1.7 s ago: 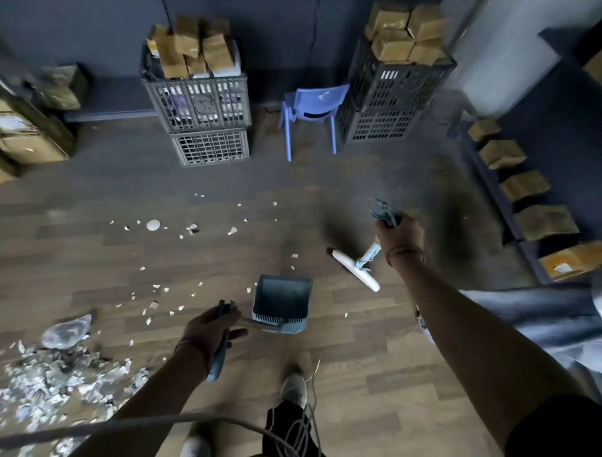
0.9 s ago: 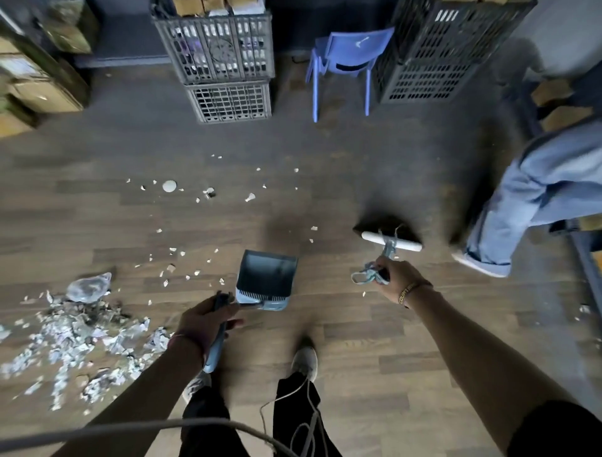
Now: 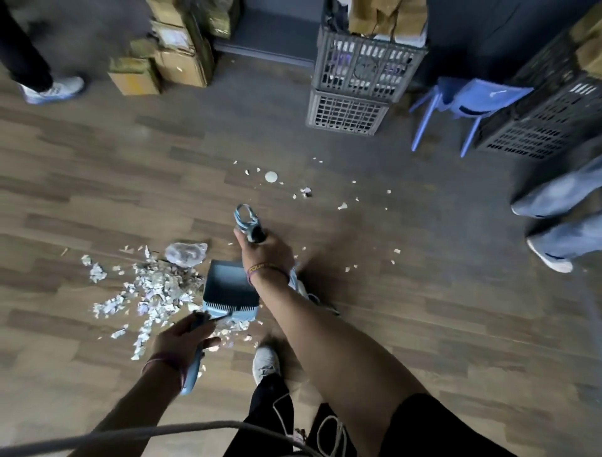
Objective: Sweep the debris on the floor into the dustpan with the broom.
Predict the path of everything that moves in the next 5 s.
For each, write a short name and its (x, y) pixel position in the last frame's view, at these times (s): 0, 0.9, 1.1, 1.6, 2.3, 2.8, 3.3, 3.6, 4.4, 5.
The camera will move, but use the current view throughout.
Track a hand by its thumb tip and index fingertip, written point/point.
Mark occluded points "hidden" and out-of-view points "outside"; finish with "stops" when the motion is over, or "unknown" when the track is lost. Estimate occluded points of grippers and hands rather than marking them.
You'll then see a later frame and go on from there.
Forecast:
broom with white head and blue ribbon: (294, 281) (358, 211) (434, 197) (496, 210) (260, 195) (159, 226) (285, 146) (395, 111) (444, 103) (296, 128)
blue long-handled dustpan: (230, 290) (279, 239) (357, 227) (429, 212) (251, 254) (124, 287) (224, 195) (323, 139) (376, 99) (241, 150)
left hand: (214, 330)/(210, 315) (266, 251)/(266, 243) (334, 236)/(334, 229) (407, 225)/(409, 218) (247, 280)/(242, 271) (135, 315)/(128, 305) (210, 216)/(207, 206) (308, 154)/(307, 144) (361, 118)/(357, 112) (225, 180)/(220, 174)
right hand: (238, 226)/(250, 238) (375, 154)/(383, 171) (445, 151)/(449, 157) (469, 168)/(475, 174) (260, 206)/(269, 207) (123, 172)/(140, 179) (277, 88)/(286, 98) (390, 60)/(393, 71) (414, 78)/(420, 85) (235, 125)/(242, 131)

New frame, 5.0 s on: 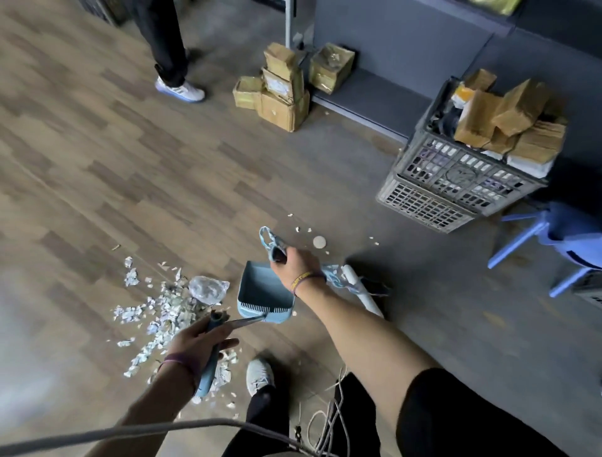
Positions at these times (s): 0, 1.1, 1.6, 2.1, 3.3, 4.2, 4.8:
broom with white head and blue ribbon: (339, 278) (246, 187) (296, 158) (265, 235) (160, 332) (391, 220) (281, 336)
blue long-handled dustpan: (265, 292) (208, 227) (262, 193) (186, 269) (101, 359) (328, 219) (214, 318)
left hand: (232, 329)/(232, 315) (172, 251)/(170, 240) (235, 210)/(236, 203) (157, 290)/(154, 284) (83, 377)/(75, 369) (285, 240)/(288, 231) (182, 322)/(188, 308)
right hand: (272, 256)/(280, 258) (242, 168)/(241, 163) (297, 184)/(295, 180) (240, 279)/(254, 262) (144, 294)/(164, 299) (375, 256)/(375, 243) (238, 366)/(244, 351)

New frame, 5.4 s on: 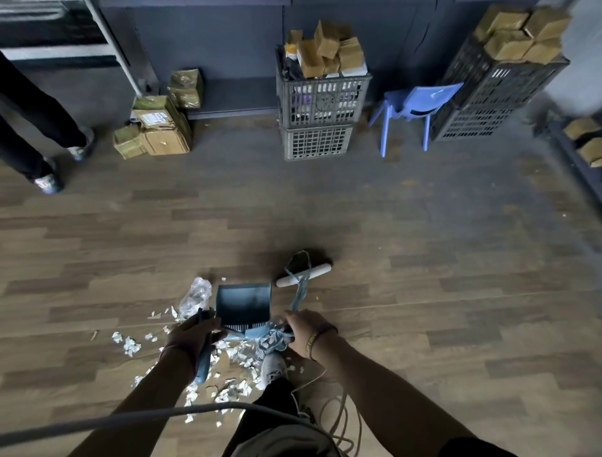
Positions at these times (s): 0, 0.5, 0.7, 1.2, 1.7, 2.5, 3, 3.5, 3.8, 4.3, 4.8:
broom with white head and blue ribbon: (300, 293) (309, 366) (283, 393) outside outside (69, 323) (72, 380) outside outside outside outside
blue long-handled dustpan: (244, 308) (264, 374) (240, 399) outside outside outside outside outside outside outside outside
crumpled clear plastic bag: (196, 297) (196, 297) (196, 297) (196, 297) (196, 297) (196, 297) (147, 342) outside (229, 350) stops
left hand: (219, 326)/(218, 315) (221, 408)/(222, 389) (191, 435)/(194, 414) outside outside outside outside outside outside outside outside
right hand: (286, 335)/(283, 321) (286, 418)/(284, 396) (253, 437)/(256, 410) outside outside/(61, 439) (80, 357)/(71, 344) (72, 435)/(69, 419) outside outside outside outside

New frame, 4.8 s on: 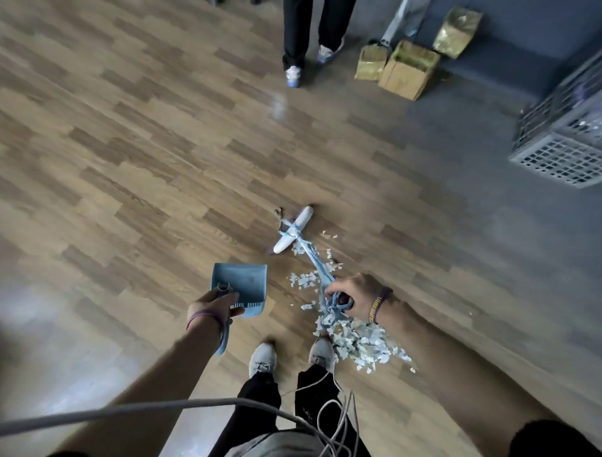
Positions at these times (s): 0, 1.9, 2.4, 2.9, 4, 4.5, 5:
broom with white head and blue ribbon: (316, 262) hidden (411, 387) (554, 349) (422, 310) (417, 300) (406, 300)
blue long-handled dustpan: (240, 287) (311, 354) (316, 330) (386, 302) (332, 261) (327, 279) (327, 285)
left hand: (238, 297)/(235, 285) (295, 344)/(295, 343) (293, 328)/(296, 326) (353, 331)/(349, 312) (301, 271)/(302, 269) (294, 269)/(294, 270) (313, 274)/(301, 275)

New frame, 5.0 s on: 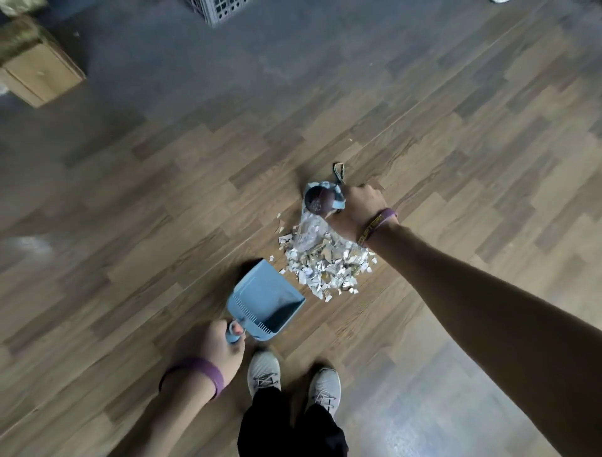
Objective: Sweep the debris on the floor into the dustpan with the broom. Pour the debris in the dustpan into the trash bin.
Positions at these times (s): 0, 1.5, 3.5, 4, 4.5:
broom with white head and blue ribbon: (324, 198) (412, 213) hidden hidden hidden
blue long-handled dustpan: (264, 302) (278, 329) hidden hidden outside
pile of paper scraps: (325, 260) (310, 298) hidden hidden outside
crumpled clear plastic bag: (311, 230) (268, 301) hidden hidden hidden
left hand: (240, 320)/(234, 339) (260, 347)/(251, 350) unknown
right hand: (328, 205)/(334, 206) (407, 174)/(417, 193) unknown

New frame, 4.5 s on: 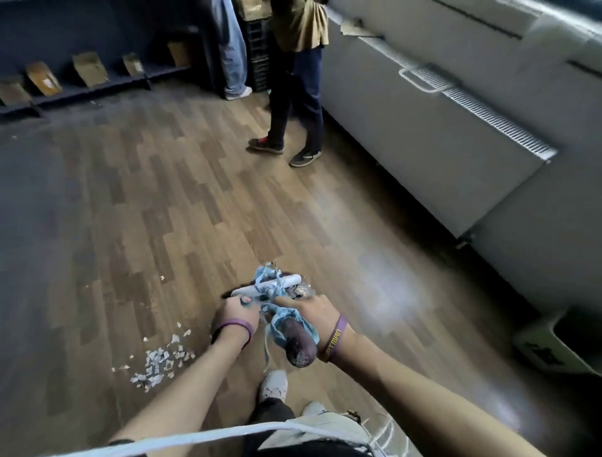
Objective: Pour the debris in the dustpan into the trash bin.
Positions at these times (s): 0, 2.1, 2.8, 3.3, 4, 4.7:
broom with white head and blue ribbon: (278, 306) outside outside outside outside outside
blue long-handled dustpan: (248, 301) outside outside outside outside outside
pile of paper scraps: (299, 290) outside outside outside outside outside
left hand: (253, 302)/(248, 306) outside outside outside outside outside
right hand: (277, 324)/(273, 310) outside outside outside outside outside

